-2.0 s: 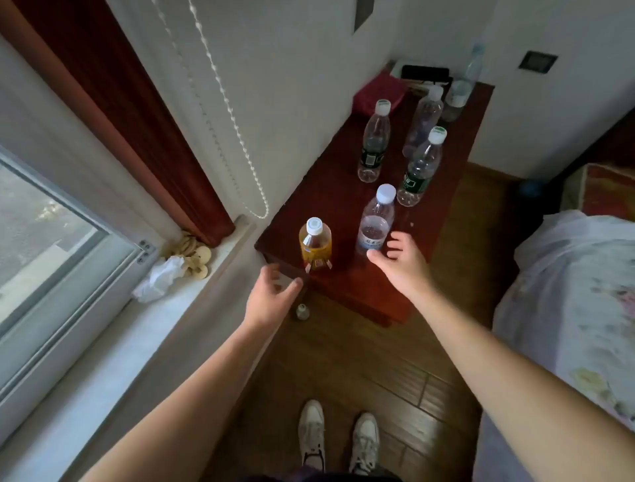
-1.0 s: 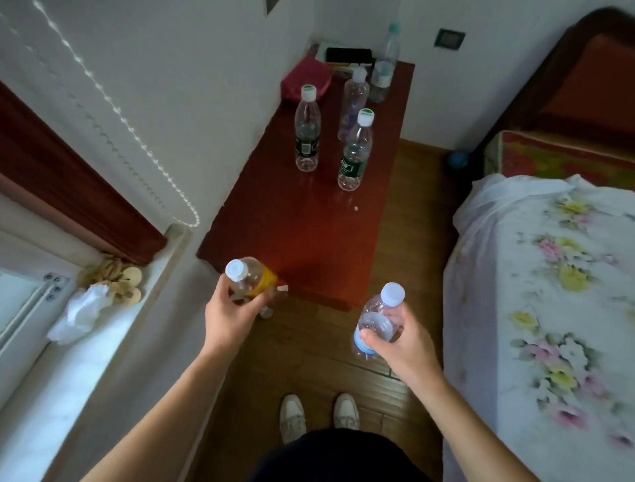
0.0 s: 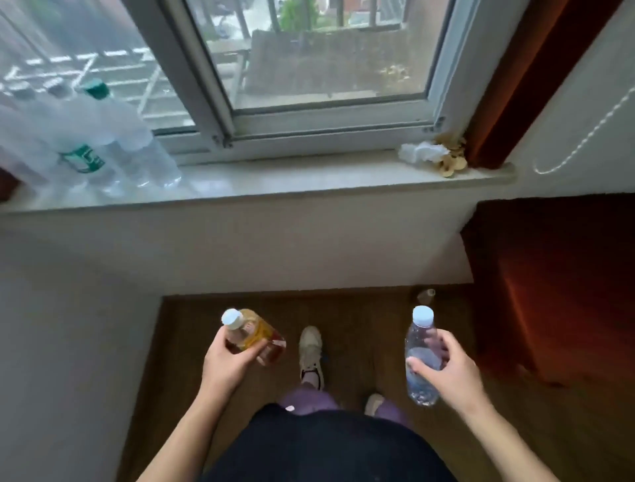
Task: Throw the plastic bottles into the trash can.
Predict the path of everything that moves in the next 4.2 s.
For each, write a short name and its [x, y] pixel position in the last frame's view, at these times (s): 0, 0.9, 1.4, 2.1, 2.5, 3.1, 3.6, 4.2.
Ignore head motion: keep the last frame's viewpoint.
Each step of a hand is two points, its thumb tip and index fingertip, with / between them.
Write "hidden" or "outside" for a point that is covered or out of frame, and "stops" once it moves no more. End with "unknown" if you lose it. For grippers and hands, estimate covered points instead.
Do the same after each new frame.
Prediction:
yellow-label plastic bottle: [254, 335] outside outside hidden hidden hidden hidden hidden
blue-label clear water bottle: [424, 358] [45, 468] outside outside hidden hidden hidden hidden
left hand: [266, 345]/[249, 327] outside outside outside unknown
right hand: [405, 365]/[424, 336] outside/[40, 451] outside outside unknown

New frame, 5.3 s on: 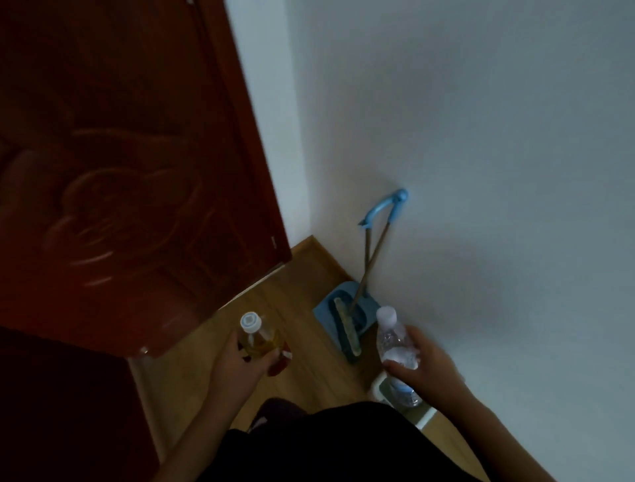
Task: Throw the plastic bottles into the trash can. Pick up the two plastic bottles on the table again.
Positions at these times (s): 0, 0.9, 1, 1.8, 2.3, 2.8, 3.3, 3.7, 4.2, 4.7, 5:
yellow-label plastic bottle: [263, 342] [393, 326] [393, 331] [395, 365] [399, 389] [388, 384] [406, 378] stops
blue-label clear water bottle: [398, 358] [434, 426] [427, 428] [392, 439] [396, 443] [401, 431] [415, 413] [422, 397] [410, 384] [396, 380] [396, 380]
left hand: [282, 353]/[261, 327] [405, 333]/[409, 309] [406, 340]/[410, 316] [407, 378]/[412, 354] [410, 402]/[418, 385] [398, 391]/[398, 380] [371, 361]/[372, 363] [367, 349]/[364, 351] [361, 356]/[358, 358] [373, 359]/[371, 362] [370, 358]/[367, 361]
right hand: [385, 364]/[394, 335] [441, 394]/[458, 403] [438, 398]/[452, 408] [412, 416]/[419, 425] [419, 421]/[427, 433] [419, 410]/[429, 420] [425, 392]/[436, 401] [423, 376]/[440, 386] [405, 374]/[419, 380] [397, 417]/[400, 420] [401, 465]/[402, 466]

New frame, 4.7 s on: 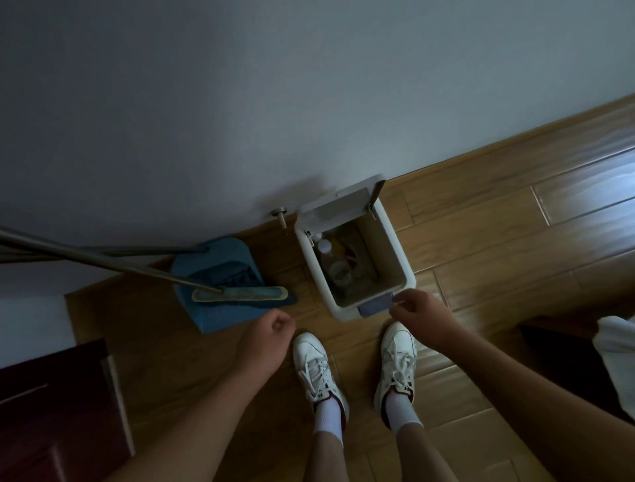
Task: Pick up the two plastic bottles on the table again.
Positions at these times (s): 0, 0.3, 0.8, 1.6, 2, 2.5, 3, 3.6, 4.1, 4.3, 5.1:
left hand: [293, 315]/[296, 319] [284, 359]/[288, 360] outside/[569, 466] outside outside outside outside outside outside unknown
right hand: [390, 310]/[393, 302] [483, 375]/[476, 363] outside outside outside outside outside outside outside outside unknown

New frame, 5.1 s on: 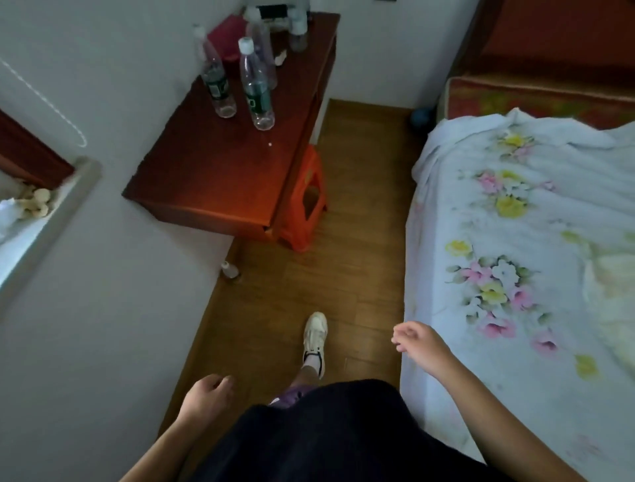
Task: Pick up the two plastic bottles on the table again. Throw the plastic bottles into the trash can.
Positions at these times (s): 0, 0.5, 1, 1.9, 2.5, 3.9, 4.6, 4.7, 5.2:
green-label clear water bottle: [256, 87] [256, 87] [256, 87] [256, 87] [248, 89] [413, 310] [463, 450] [470, 463] outside
purple-tinted clear plastic bottle: [262, 47] [262, 47] [262, 47] [262, 47] [261, 43] [299, 218] [224, 439] outside outside
left hand: [229, 381]/[231, 399] [319, 223]/[318, 234] [331, 179]/[335, 187] [269, 91]/[243, 102] [268, 83]/[250, 90] [402, 287]/[417, 319] [434, 421]/[466, 445] [436, 434]/[470, 456] outside
right hand: [394, 334]/[391, 334] [443, 297]/[442, 299] [463, 193]/[462, 199] [308, 47]/[305, 48] [267, 48]/[253, 37] [318, 218]/[293, 227] [242, 438]/[220, 454] outside outside

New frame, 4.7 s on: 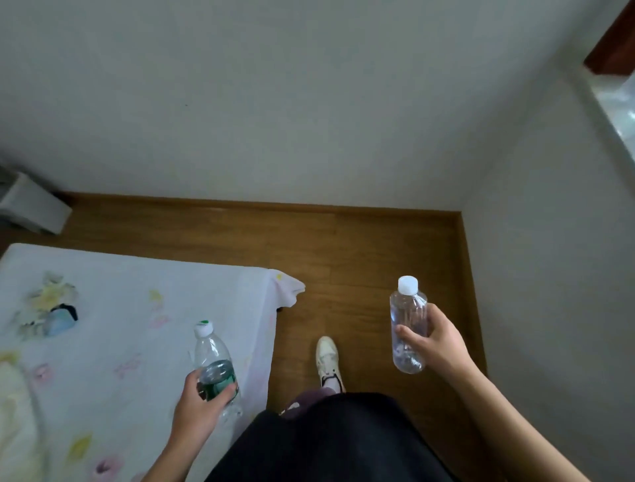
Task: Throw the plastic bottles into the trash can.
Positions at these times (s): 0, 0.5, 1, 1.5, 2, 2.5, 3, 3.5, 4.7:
green-label clear water bottle: [215, 369] [261, 239] [242, 194] [211, 232] [147, 200] [89, 200] [10, 212] outside outside
purple-tinted clear plastic bottle: [409, 326] [423, 249] [385, 167] [275, 135] [227, 124] [144, 121] [44, 129] [17, 125] outside
left hand: [238, 387]/[214, 373] [275, 250]/[258, 243] [264, 197]/[245, 204] [229, 221]/[218, 237] [163, 191]/[146, 207] [103, 190]/[92, 206] [19, 197]/[19, 221] outside outside
right hand: [395, 331]/[408, 319] [410, 247]/[423, 240] [374, 167]/[384, 164] [267, 135]/[269, 132] [221, 129]/[223, 124] [137, 124]/[140, 122] [35, 131]/[42, 132] [11, 129]/[19, 126] outside

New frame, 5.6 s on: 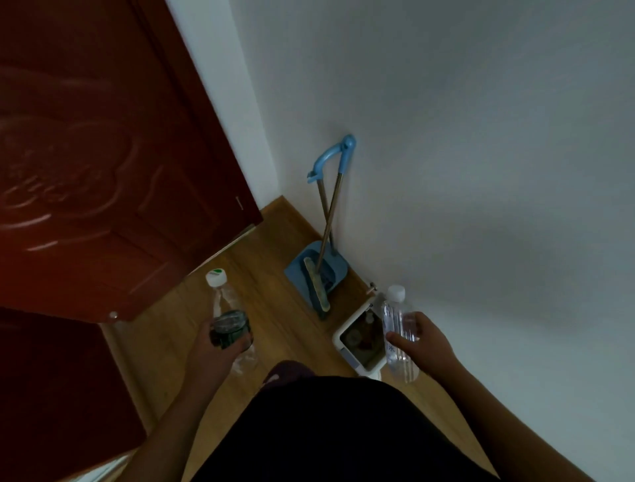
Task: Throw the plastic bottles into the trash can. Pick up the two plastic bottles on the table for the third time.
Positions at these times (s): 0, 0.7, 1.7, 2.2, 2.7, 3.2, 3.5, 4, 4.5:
green-label clear water bottle: [230, 321] [300, 281] [323, 311] [338, 314] [368, 323] [385, 336] [385, 336] hidden hidden
purple-tinted clear plastic bottle: [400, 335] [377, 333] [368, 334] [360, 339] hidden hidden hidden hidden hidden
left hand: [252, 339]/[230, 319] [297, 302]/[299, 276] [320, 329]/[323, 310] [334, 332]/[338, 313] [370, 340]/[366, 317] [365, 344]/[364, 345] [337, 342]/[335, 346] [352, 342]/[347, 348] [421, 409]/[412, 413]
right hand: [387, 335]/[399, 321] [364, 333]/[383, 335] [358, 336]/[373, 336] [372, 358]/[373, 357] [369, 406]/[372, 408] [365, 401]/[364, 403] [374, 402]/[372, 403] outside outside

